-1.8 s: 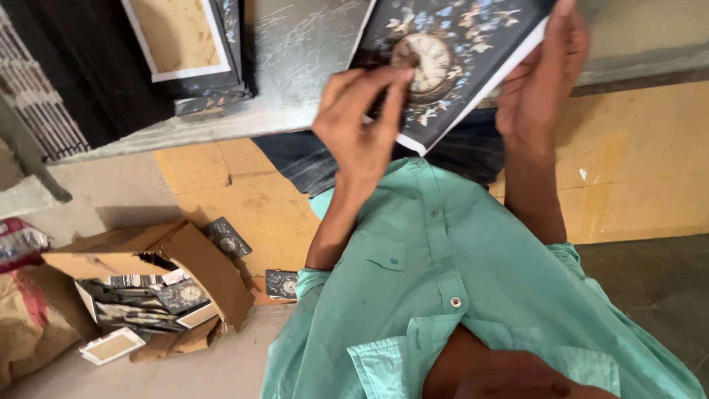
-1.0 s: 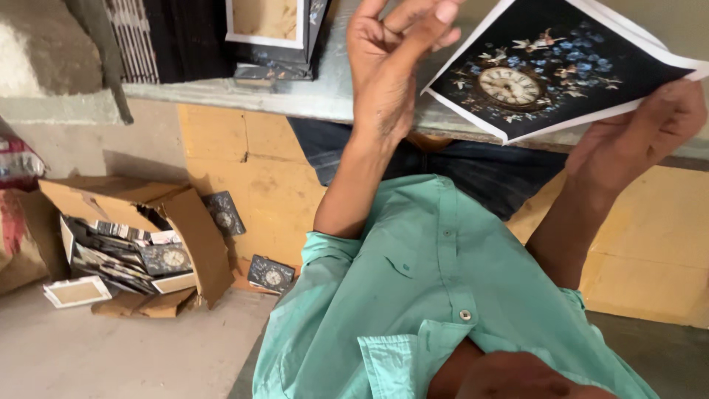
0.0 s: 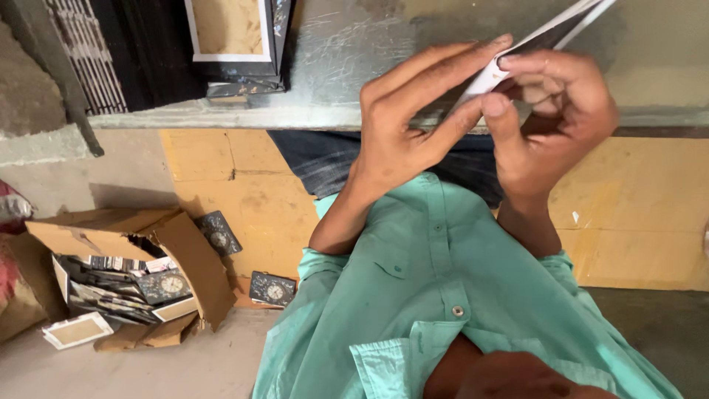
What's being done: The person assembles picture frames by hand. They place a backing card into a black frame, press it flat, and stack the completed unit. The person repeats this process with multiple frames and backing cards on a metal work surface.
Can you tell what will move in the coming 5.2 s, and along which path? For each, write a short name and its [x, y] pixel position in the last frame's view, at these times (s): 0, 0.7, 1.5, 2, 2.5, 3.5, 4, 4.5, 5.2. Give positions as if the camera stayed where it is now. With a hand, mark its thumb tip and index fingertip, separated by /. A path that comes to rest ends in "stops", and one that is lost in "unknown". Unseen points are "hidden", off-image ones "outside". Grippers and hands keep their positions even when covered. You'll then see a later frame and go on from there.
clock-print cover with cardboard backing: [559, 31] [518, 50] [536, 74] [607, 71] [682, 69] [525, 105] [465, 98] [481, 66] [464, 63]
clock-print cover with cardboard backing: [537, 33] [510, 49] [423, 64] outside hidden hidden hidden hidden hidden
left hand: [484, 102]/[486, 48] [490, 93]/[467, 76] [370, 46]/[373, 44] [223, 14]/outside outside unknown
right hand: [498, 93]/[520, 76] [526, 80]/[532, 78] [630, 76]/[618, 71] unknown

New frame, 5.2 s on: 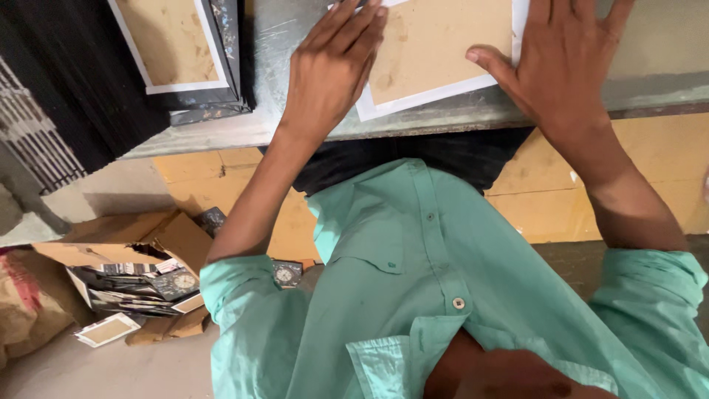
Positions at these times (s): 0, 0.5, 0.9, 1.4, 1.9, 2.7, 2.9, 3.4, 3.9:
clock-print cover with cardboard backing: [438, 47] [432, 47] [433, 62] [440, 63] [428, 51] [425, 49] [414, 56] [407, 54] [397, 40]
right hand: [488, 62]/outside [393, 88]/outside [455, 92]/[467, 56] [470, 44]/[475, 13] [434, 47]/[432, 6] [428, 87]/outside [500, 57]/outside [707, 119]/outside [705, 190]/outside

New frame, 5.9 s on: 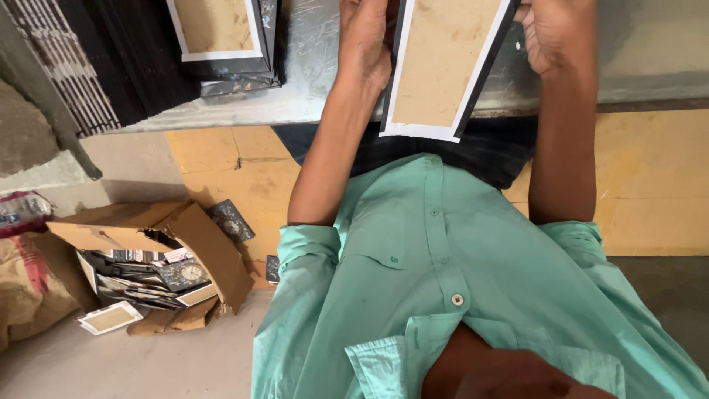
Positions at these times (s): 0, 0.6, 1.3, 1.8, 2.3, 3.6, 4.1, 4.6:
clock-print cover with cardboard backing: [443, 53] [452, 52] [451, 51] [464, 52] [466, 62] [451, 64] [444, 52] [472, 22]
left hand: outside outside outside outside [440, 33]/outside unknown

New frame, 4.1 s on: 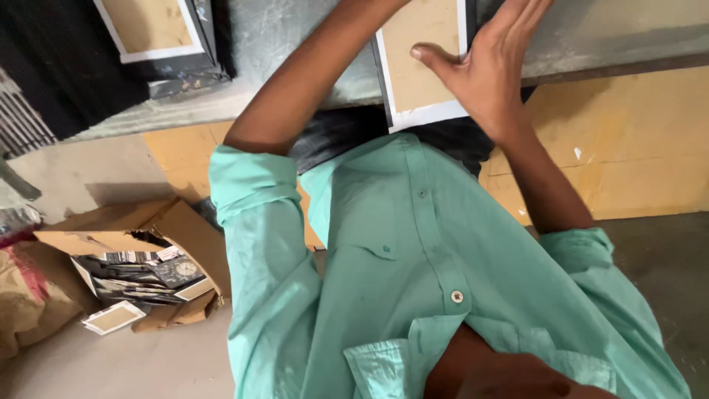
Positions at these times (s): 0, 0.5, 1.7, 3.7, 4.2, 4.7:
clock-print cover with cardboard backing: [424, 44] [450, 23] [436, 73] [423, 64] [404, 60] [405, 67]
right hand: [425, 71]/outside [516, 82]/[661, 32] [500, 10]/[500, 7] [436, 66]/[451, 22] [441, 66]/outside [415, 112]/outside

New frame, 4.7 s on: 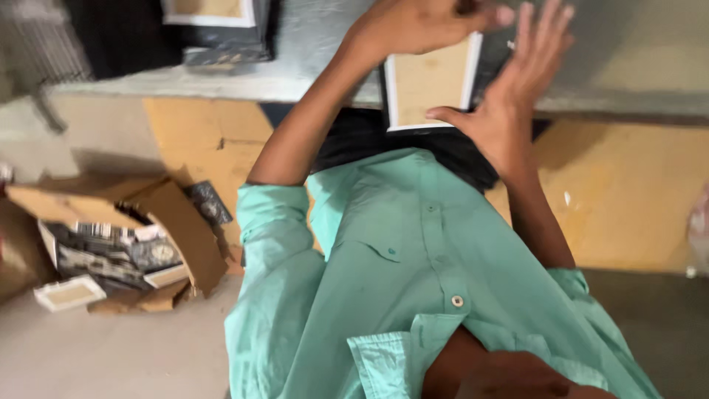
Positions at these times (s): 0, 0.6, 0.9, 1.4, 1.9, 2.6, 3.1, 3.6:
clock-print cover with cardboard backing: [432, 67] [213, 17] [186, 18] [199, 16] [222, 29] hidden hidden hidden
stack of black clock-print covers: [222, 20] [222, 20] [222, 20] [247, 23] [258, 29] [367, 7] [419, 58] [401, 41]
left hand: [488, 17]/[468, 13] [267, 43]/outside [229, 86]/[189, 44] [252, 111]/[232, 76] [230, 113]/[197, 87] [337, 95]/[256, 25] [367, 117]/[325, 58] [372, 62]/[365, 24]
right hand: [433, 110]/[535, 19] [500, 60]/[560, 12] outside unknown

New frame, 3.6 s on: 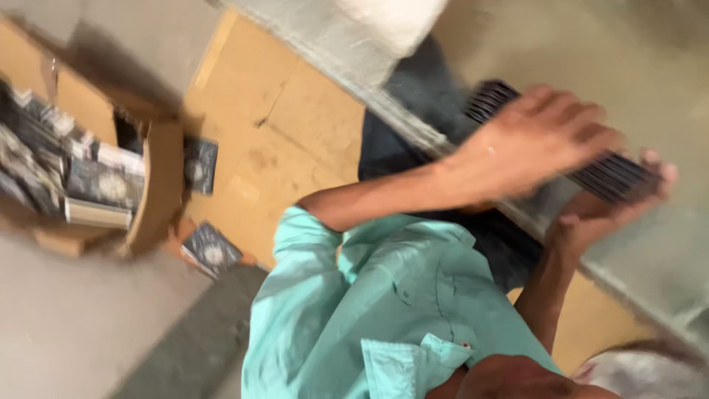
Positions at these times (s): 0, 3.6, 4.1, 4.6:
stack of black clock-print covers: [565, 144] [523, 7] stops
left hand: [548, 144]/[585, 122] [87, 109]/[52, 66] unknown
right hand: [560, 219]/[652, 169] [530, 205]/[551, 201] [675, 327]/[646, 307] [629, 217]/[614, 178]

